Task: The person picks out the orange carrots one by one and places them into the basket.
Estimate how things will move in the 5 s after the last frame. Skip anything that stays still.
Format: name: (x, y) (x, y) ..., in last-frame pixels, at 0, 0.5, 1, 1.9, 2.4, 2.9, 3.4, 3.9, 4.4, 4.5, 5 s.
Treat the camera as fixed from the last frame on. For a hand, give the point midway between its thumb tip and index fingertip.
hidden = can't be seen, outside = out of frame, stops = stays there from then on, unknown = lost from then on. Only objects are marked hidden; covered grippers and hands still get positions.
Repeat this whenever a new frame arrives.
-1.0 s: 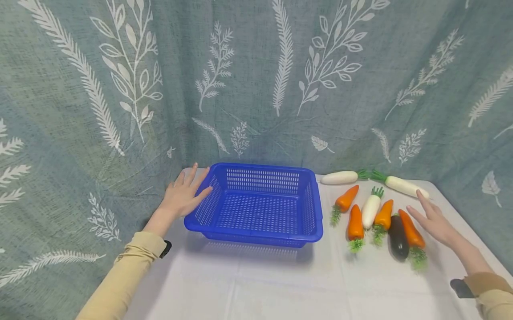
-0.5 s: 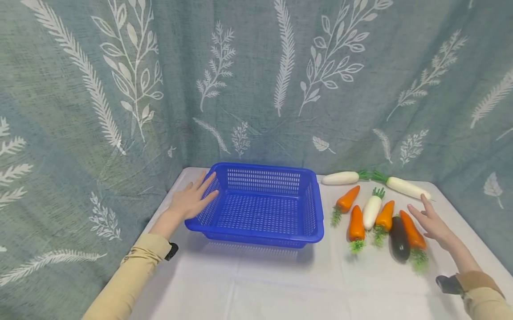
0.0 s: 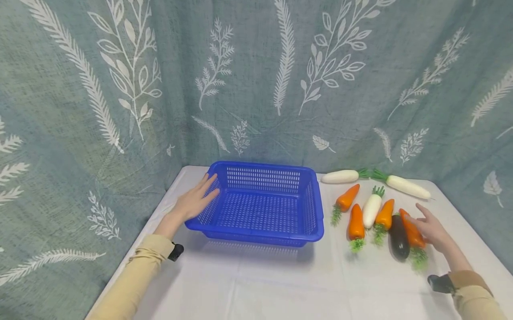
orange carrot with green leaves: (412, 231) (412, 231) (412, 231) (412, 230) (413, 229) (416, 229) (419, 222) (405, 214) (383, 209) (379, 208) (351, 199)
right hand: (398, 208) (391, 219) (393, 220) (393, 220) (394, 220) (400, 220) (404, 212) (387, 201) (364, 195) (359, 192) (336, 185)

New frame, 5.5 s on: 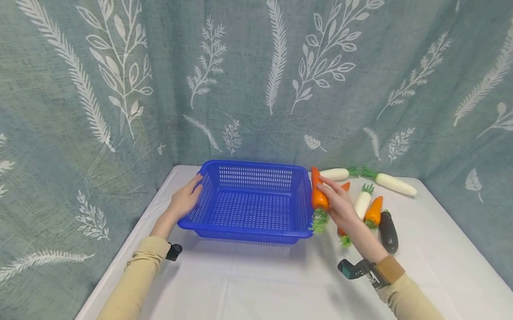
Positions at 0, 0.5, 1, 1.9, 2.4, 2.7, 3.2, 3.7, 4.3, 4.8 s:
orange carrot with green leaves: (319, 191) (294, 188) (282, 193) (262, 200) (262, 206) (261, 207) (259, 206) (255, 208) stops
right hand: (307, 180) (284, 176) (273, 182) (249, 188) (248, 197) (248, 200) (248, 200) (245, 205) (245, 204) (246, 201)

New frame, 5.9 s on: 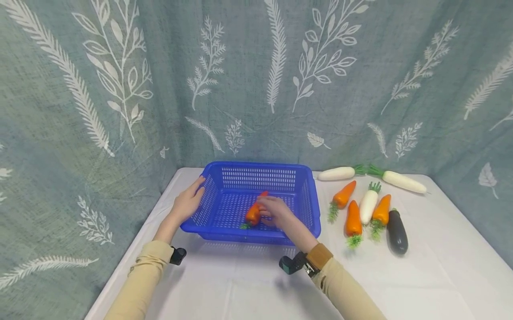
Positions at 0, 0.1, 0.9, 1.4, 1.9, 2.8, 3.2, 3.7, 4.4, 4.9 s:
dark purple eggplant: (398, 233) (398, 233) (398, 233) (398, 233) (398, 233) (399, 233) (411, 241) (418, 243) stops
right hand: (248, 199) (248, 198) (272, 197) (305, 183) (344, 190) (365, 201) (368, 205) (365, 206) stops

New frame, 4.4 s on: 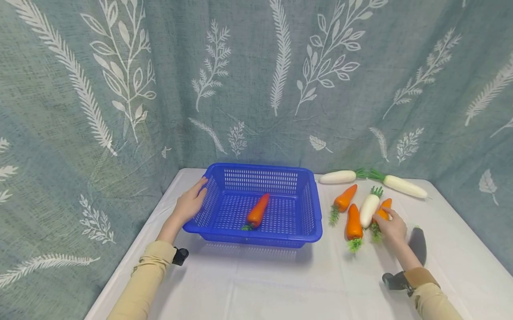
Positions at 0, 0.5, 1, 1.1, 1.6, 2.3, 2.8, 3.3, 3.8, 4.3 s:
light orange carrot with green leaves: (383, 213) (383, 213) (383, 214) (385, 214) (387, 208) (384, 198) (373, 194) (359, 189) (343, 186) (327, 182)
right hand: (366, 212) (366, 212) (371, 211) (373, 210) (377, 204) (373, 195) (363, 191) (349, 186) (334, 183) (321, 180)

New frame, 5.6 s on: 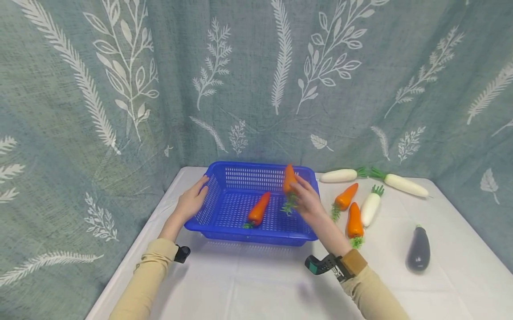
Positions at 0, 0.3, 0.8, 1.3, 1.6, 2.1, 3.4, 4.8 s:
light orange carrot with green leaves: (289, 180) (283, 182) (277, 193) (271, 202) (270, 205) (270, 208) (268, 208) (264, 209)
right hand: (282, 179) (276, 180) (266, 189) (260, 196) (259, 199) (256, 204) stops

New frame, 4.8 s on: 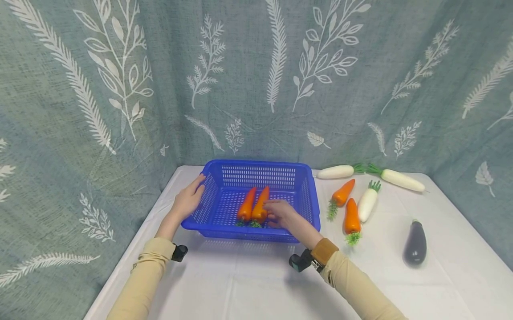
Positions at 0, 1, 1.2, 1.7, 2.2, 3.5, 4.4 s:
right hand: (252, 204) (252, 193) (252, 190) (264, 186) (287, 179) (334, 193) (332, 206)

